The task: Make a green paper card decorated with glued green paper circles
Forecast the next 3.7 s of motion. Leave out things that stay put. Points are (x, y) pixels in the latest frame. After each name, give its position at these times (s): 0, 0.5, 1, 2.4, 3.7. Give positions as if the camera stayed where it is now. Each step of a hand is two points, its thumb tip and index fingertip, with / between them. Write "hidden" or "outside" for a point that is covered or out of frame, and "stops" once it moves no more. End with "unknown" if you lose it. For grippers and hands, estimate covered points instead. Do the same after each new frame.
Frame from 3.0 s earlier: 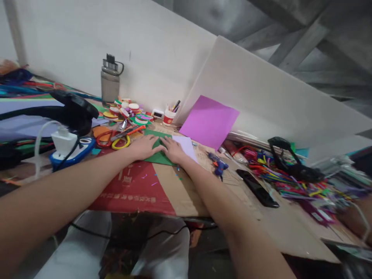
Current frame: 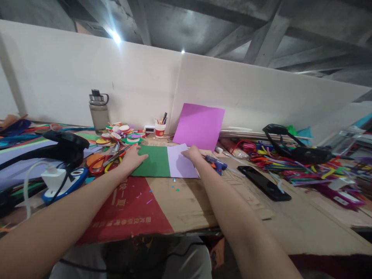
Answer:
green and lavender paper card: (166, 161) (170, 143) (154, 122) (137, 94) (114, 90)
left hand: (147, 155)/(142, 148) (147, 144)/(144, 141) (136, 135)/(134, 130) (131, 128)/(131, 121) (120, 124)/(118, 119)
right hand: (183, 154)/(187, 150) (191, 129)/(191, 127) (190, 127)/(189, 128) (171, 130)/(162, 137) (154, 153)/(152, 156)

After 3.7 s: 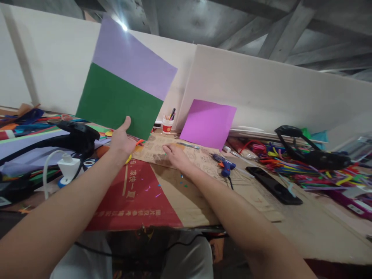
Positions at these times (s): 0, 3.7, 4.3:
green and lavender paper card: (128, 81) (168, 134) (177, 154)
left hand: (131, 117)/(129, 112) (153, 140)/(151, 136) (159, 151)/(156, 148)

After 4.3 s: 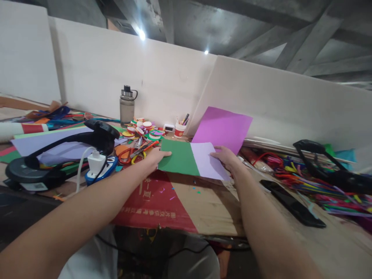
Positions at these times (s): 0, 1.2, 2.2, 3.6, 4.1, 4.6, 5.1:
green and lavender paper card: (191, 158) (187, 167) stops
left hand: (175, 153)/(171, 150) (180, 163)/(174, 162) (179, 163)/(179, 163) stops
right hand: (210, 154)/(212, 148) (184, 151)/(182, 145) (155, 139)/(154, 128) (153, 135)/(152, 124) (165, 133)/(162, 133) unknown

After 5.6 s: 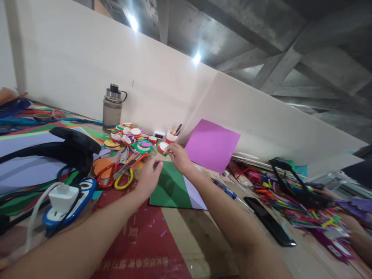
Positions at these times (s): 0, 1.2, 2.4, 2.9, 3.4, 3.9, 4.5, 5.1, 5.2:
green paper-covered cup rim: (162, 149) (169, 166) (169, 160) (168, 157) (156, 154) (156, 151) (171, 181) (172, 194) (172, 194)
white paper cup bottom: (163, 146) (172, 165) (173, 165) (172, 162) (173, 153) (161, 151) (166, 153) stops
left hand: (163, 163)/(164, 164) (169, 160)/(172, 160) (174, 167)/(172, 153) (172, 163)/(169, 152) (149, 147)/(159, 151) (153, 147)/(154, 148) (173, 189)/(175, 176) (168, 198)/(175, 181) (171, 196)/(175, 182)
right hand: (169, 152)/(166, 153) (177, 160)/(176, 160) (177, 157)/(169, 163) (176, 158)/(169, 162) (176, 155)/(175, 156) (164, 156)/(163, 153) (188, 168)/(184, 165) (179, 180)/(174, 178) (179, 180)/(174, 179)

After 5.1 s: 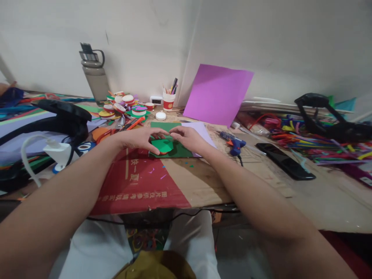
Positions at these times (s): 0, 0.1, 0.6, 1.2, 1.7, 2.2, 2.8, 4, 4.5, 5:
left hand: (159, 149)/(166, 134) (161, 146)/(165, 135) (155, 147)/(160, 133) (154, 148)/(163, 135) (156, 138)/(158, 131) (161, 139)/(163, 139) (160, 154)/(166, 138) (159, 159)/(165, 143) (161, 153)/(163, 141) (160, 155)/(163, 142)
right hand: (172, 134)/(168, 134) (172, 134)/(168, 134) (172, 134)/(169, 137) (181, 121)/(178, 125) (181, 123)/(178, 127) (179, 126)/(177, 131) (175, 132)/(173, 136) (173, 135)/(171, 139) stops

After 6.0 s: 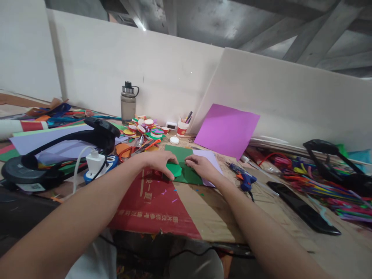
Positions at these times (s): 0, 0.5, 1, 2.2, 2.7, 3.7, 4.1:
left hand: (173, 180)/(177, 165) (172, 179)/(177, 164) (173, 178)/(177, 164) (175, 173)/(182, 154) (176, 175)/(182, 163) (173, 176)/(178, 165) (172, 177)/(178, 165)

